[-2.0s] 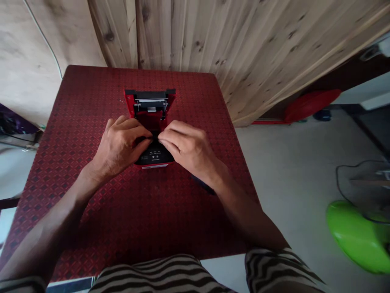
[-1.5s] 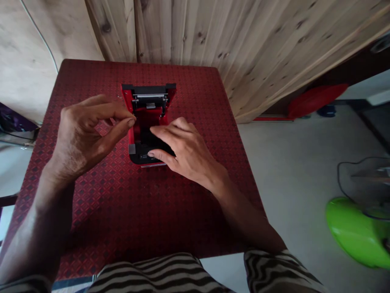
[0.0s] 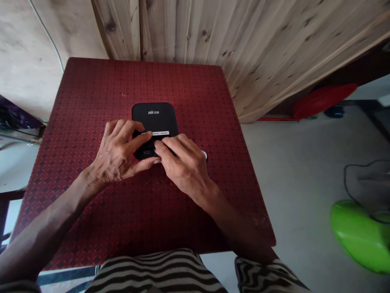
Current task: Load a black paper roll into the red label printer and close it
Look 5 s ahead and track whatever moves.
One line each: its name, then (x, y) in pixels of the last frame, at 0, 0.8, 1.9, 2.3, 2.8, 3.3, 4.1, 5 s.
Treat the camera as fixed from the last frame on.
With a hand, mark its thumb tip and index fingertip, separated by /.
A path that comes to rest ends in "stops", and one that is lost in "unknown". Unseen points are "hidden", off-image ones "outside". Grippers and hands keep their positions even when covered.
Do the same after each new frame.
black paper roll: hidden hidden (150, 134) (151, 131) (150, 130) (172, 119) (196, 132) (196, 132)
black paper roll: (204, 156) (204, 156) (204, 156) (204, 156) (204, 156) (204, 156) (204, 156) (152, 130)
left hand: (157, 162)/(153, 136) (144, 162)/(140, 145) (147, 164)/(131, 137) (147, 163)/(135, 138) (147, 164)/(135, 137) (147, 164)/(134, 137) (146, 163)/(138, 138) (148, 164)/(144, 143)
right hand: (162, 149)/(154, 147) (166, 166)/(176, 146) (155, 126)/(150, 131) (153, 131)/(148, 131) (151, 129)/(146, 126) (174, 123)/(169, 113) (211, 153)/(206, 142) (156, 132)/(150, 128)

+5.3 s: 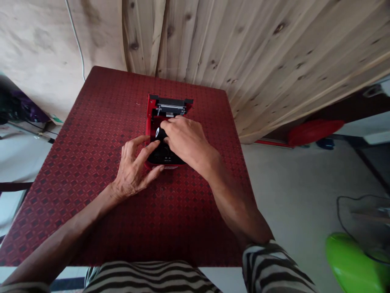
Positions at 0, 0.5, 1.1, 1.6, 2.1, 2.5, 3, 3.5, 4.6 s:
left hand: (161, 166)/(159, 143) (156, 166)/(153, 144) (156, 168)/(153, 144) (160, 93)/(154, 69) (162, 141)/(167, 135) (167, 168)/(165, 144) (163, 170)/(160, 144) (154, 165)/(156, 148) (158, 169)/(151, 142)
right hand: (168, 133)/(162, 132) (167, 133)/(161, 135) (168, 142)/(160, 144) (173, 145)/(165, 152) (177, 154)/(169, 154) (179, 154)/(168, 152) (190, 166)/(192, 153) (178, 170)/(179, 162) (175, 136)/(164, 138)

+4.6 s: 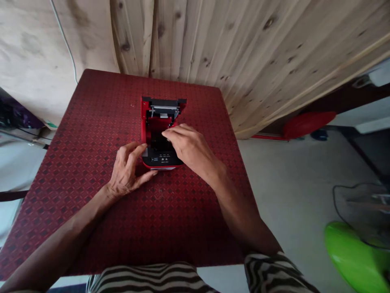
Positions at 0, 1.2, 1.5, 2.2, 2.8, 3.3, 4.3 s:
black paper roll: (199, 144) (199, 144) (199, 144) (198, 144) (160, 140) stops
black paper roll: (160, 141) (205, 157) (192, 177) stops
left hand: (155, 171)/(146, 145) (155, 170)/(147, 143) (155, 169)/(146, 143) (155, 169)/(146, 143) (155, 170)/(144, 142) (157, 171)/(152, 144) (153, 163)/(150, 133)
right hand: (170, 137)/(160, 140) (202, 165)/(204, 151) (191, 184)/(190, 173) (195, 149)/(196, 140) (165, 142)/(158, 135) (164, 137)/(159, 138) (163, 148)/(160, 153)

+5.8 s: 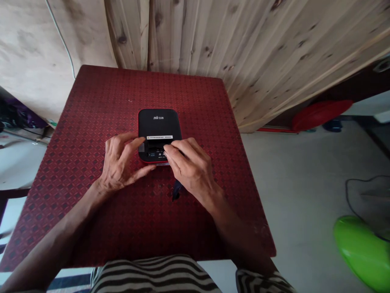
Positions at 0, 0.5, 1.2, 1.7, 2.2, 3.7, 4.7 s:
black paper roll: hidden hidden (158, 136) (158, 136) (157, 133) (201, 140) (201, 140)
black paper roll: (190, 174) (190, 174) (190, 174) (190, 174) (190, 174) (192, 174) (157, 134)
left hand: (155, 167)/(146, 138) (147, 165)/(145, 148) (152, 163)/(146, 148) (154, 164)/(143, 142) (155, 165)/(141, 139) (157, 169)/(143, 139) (156, 166)/(135, 136)
right hand: (171, 152)/(162, 150) (185, 156)/(178, 153) (184, 159)/(177, 154) (161, 136)/(157, 137) (158, 133)/(154, 135) (193, 181)/(192, 163) (167, 130)/(158, 133)

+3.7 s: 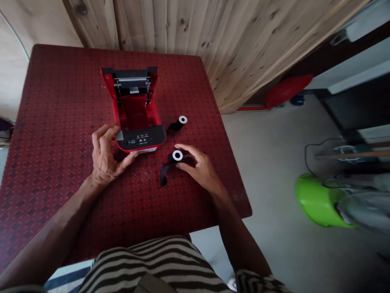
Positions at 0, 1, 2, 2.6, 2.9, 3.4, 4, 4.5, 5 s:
red and black label printer: (136, 116) (136, 116) (138, 116) (138, 116) (138, 116) (138, 116) (140, 122) stops
black paper roll: (175, 157) (136, 120) (135, 122) (133, 121) (135, 121) (135, 130) (139, 132) hidden hidden
left hand: (141, 157)/(120, 127) (139, 155)/(110, 125) (136, 158)/(109, 121) (127, 126)/(127, 123) (127, 126)/(128, 122) (118, 108)/(115, 106) (128, 109)/(135, 101) (144, 155)/(138, 126) (140, 156)/(130, 127)
right hand: (178, 164)/(176, 147) (145, 116)/(138, 120) (146, 120)/(138, 127) (139, 117)/(134, 120) (144, 116)/(138, 123) (146, 131)/(143, 135) (156, 135)/(148, 141) (157, 135)/(147, 139) (168, 141)/(162, 131)

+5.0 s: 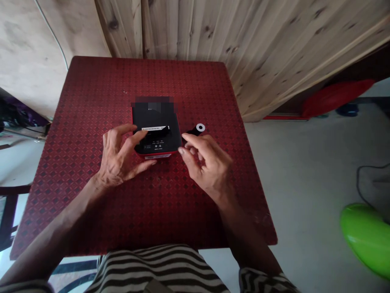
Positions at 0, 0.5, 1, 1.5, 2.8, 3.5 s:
red and black label printer: (157, 129) (156, 129) (156, 128) (155, 122) stops
black paper roll: hidden hidden hidden (153, 128) (185, 129) (186, 165)
left hand: (153, 160)/(146, 132) (145, 157)/(141, 138) (143, 155)/(137, 141) (146, 156)/(139, 140) (152, 159)/(135, 131) (153, 160)/(136, 129)
right hand: (182, 149)/(178, 139) (182, 151)/(173, 149) (180, 153)/(173, 149) (185, 150)/(176, 144) (182, 137)/(183, 123) (205, 155)/(202, 144)

